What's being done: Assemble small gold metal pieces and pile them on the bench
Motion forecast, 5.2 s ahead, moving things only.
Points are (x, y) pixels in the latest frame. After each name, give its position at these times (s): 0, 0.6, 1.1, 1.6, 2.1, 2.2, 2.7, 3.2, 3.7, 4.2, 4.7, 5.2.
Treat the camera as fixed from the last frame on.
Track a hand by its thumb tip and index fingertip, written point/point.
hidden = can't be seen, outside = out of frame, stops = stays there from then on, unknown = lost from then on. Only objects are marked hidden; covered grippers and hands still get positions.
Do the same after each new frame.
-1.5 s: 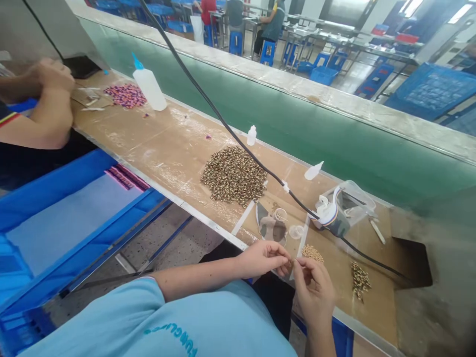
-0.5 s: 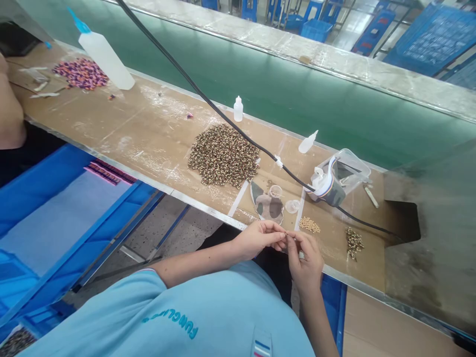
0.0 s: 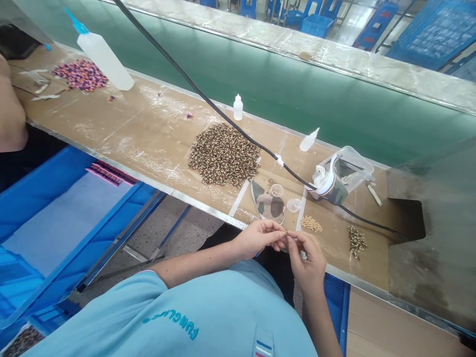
small gold bead on pin: (286, 233) (288, 237) (288, 238) (287, 241) (288, 240) (287, 239) (288, 236) (295, 233) (296, 231) (300, 226) (302, 217) (301, 207)
left hand: (290, 233)/(285, 236) (291, 238)/(288, 239) (288, 240)/(287, 240) (289, 241)/(287, 245) (283, 241)/(288, 244) (283, 241)/(288, 244) (283, 237)/(286, 238) (243, 195)/(245, 197) (237, 187)/(240, 191) (232, 191)/(238, 193) (278, 217)/(275, 215) (280, 223)/(279, 224)
right hand: (291, 239)/(288, 235) (291, 242)/(289, 239) (291, 243)/(288, 241) (292, 245)/(287, 245) (292, 244)/(288, 245) (291, 243)/(287, 245) (292, 239)/(288, 241) (296, 233)/(297, 233) (298, 231)/(298, 233) (300, 225)/(299, 231) (307, 215)/(306, 219) (303, 207)/(304, 208)

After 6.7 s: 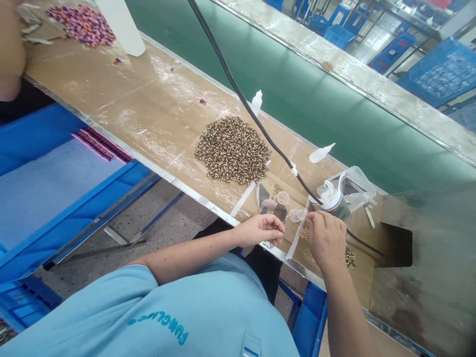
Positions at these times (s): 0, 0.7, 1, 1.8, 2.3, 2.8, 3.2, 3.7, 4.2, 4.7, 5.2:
gold metal bell cap: (283, 234) (284, 233) (283, 231) (285, 235) (288, 236) (289, 243) (289, 243) (331, 253) (333, 253) (335, 253) (337, 254)
small gold bead on pin: (306, 216) (307, 217) (304, 228) (285, 235) (287, 236) hidden hidden hidden hidden hidden hidden
small gold bead on pin: hidden hidden hidden hidden hidden hidden hidden hidden hidden (312, 243) (288, 237)
left hand: (286, 235)/(281, 233) (287, 236)/(282, 233) (286, 232)/(279, 228) (287, 234)/(280, 230) (287, 233)/(278, 229) (287, 242)/(280, 238) (286, 244)/(279, 240) (287, 245)/(285, 242) (285, 245)/(284, 241) (288, 245)/(285, 242) (292, 239)/(286, 240)
right hand: (309, 217)/(308, 219) (311, 219)/(309, 219) (307, 229)/(304, 232) (288, 234)/(285, 239) (291, 238)/(287, 237) (289, 245)/(288, 244) (288, 246)/(287, 244) (331, 255)/(328, 258) (317, 249)/(314, 250) (314, 244)/(313, 247) (289, 241)/(289, 240)

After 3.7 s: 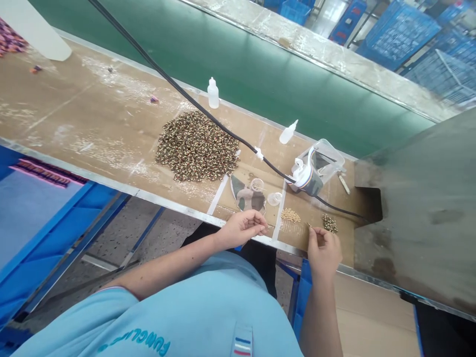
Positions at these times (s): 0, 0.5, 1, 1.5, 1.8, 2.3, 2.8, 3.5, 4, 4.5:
small gold bead on pin: hidden hidden (294, 221) (265, 222) stops
left hand: (265, 230)/(264, 227) (265, 229)/(264, 227) (266, 229)/(264, 227) (266, 222)/(265, 225) (266, 222)/(265, 225) (266, 223)/(263, 224) (265, 219)/(262, 222) (263, 218)/(260, 220) (264, 219)/(262, 220) (266, 221)/(264, 221)
right hand: (311, 228)/(310, 231) (297, 226)/(296, 227) (295, 222)/(295, 225) (267, 225)/(267, 224) (268, 225)/(267, 224) (266, 226)/(264, 224) (266, 225)/(262, 222) (265, 225)/(261, 218) (267, 223)/(265, 223) (266, 223)/(264, 221)

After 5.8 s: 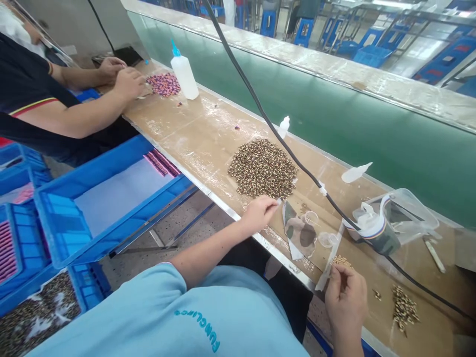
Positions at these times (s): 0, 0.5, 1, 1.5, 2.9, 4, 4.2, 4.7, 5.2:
gold metal bell cap: hidden hidden (310, 249) (310, 251) (311, 246) (308, 256) (307, 256) (309, 256) (308, 261)
small gold bead on pin: (332, 267) (341, 267) (341, 258) (342, 245) (338, 250) (311, 255) (309, 256) (312, 259) hidden
left hand: (277, 211)/(282, 213) (275, 201)/(277, 204) (312, 248)/(307, 245) (313, 250)/(307, 248) (313, 246)/(309, 245) (312, 253)/(306, 250) (312, 254)/(306, 251) (314, 255)/(306, 250) (311, 261)/(305, 258)
right hand: (333, 271)/(330, 269) (343, 267)/(340, 269) (344, 260)/(342, 262) (344, 246)/(341, 248) (340, 252)/(338, 253) (314, 256)/(311, 260) (314, 257)/(310, 261) (315, 263)/(314, 262) (313, 269)/(310, 266)

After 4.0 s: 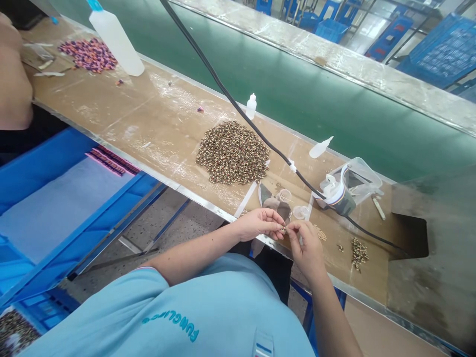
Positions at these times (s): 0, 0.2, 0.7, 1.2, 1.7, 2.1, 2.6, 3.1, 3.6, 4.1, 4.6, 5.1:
gold metal bell cap: (283, 230) (283, 231) (285, 230) (284, 235) (284, 238) (281, 233) (266, 219) hidden hidden hidden hidden hidden
left hand: (287, 227)/(282, 226) (287, 228)/(282, 226) (288, 228)/(282, 226) (286, 234)/(281, 233) (286, 238)/(282, 236) (276, 233)/(277, 233) (261, 220)/(265, 223) (249, 207)/(252, 211) (252, 205)/(257, 208) (256, 204)/(261, 207) (255, 203)/(260, 206) (256, 202)/(258, 203)
right hand: (289, 229)/(287, 233) (289, 230)/(286, 234) (290, 235)/(289, 235) (289, 240)/(286, 238) (290, 241)/(287, 239) (290, 242)/(289, 237) (288, 237)/(286, 229) (261, 208)/(269, 198) (268, 206)/(267, 201) (269, 207)/(264, 201) stops

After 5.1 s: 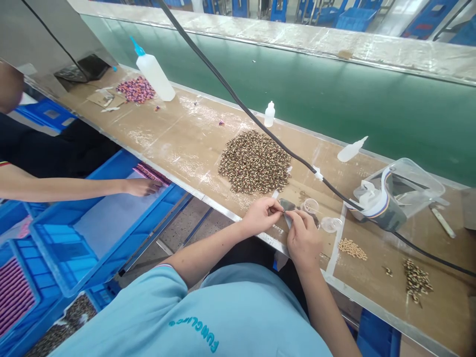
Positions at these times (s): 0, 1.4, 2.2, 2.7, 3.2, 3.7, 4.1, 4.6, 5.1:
gold metal bell cap: hidden (285, 213) (297, 235) (297, 239) (315, 250) (404, 281) hidden hidden hidden
small gold bead on pin: hidden hidden hidden hidden hidden hidden hidden (359, 257) (327, 257)
left hand: (278, 212)/(281, 214) (284, 216)/(282, 210) (299, 237)/(294, 234) (302, 239)/(297, 237) (310, 249)/(306, 240) (309, 248)/(304, 244) (307, 248)/(305, 247) (307, 249)/(305, 247) (332, 259)/(327, 262)
right hand: (296, 220)/(286, 212) (293, 219)/(287, 213) (300, 243)/(299, 238) (302, 248)/(301, 243) (325, 258)/(320, 259) (404, 286)/(401, 284) (363, 264)/(358, 263) (362, 260)/(357, 262) (330, 261)/(326, 261)

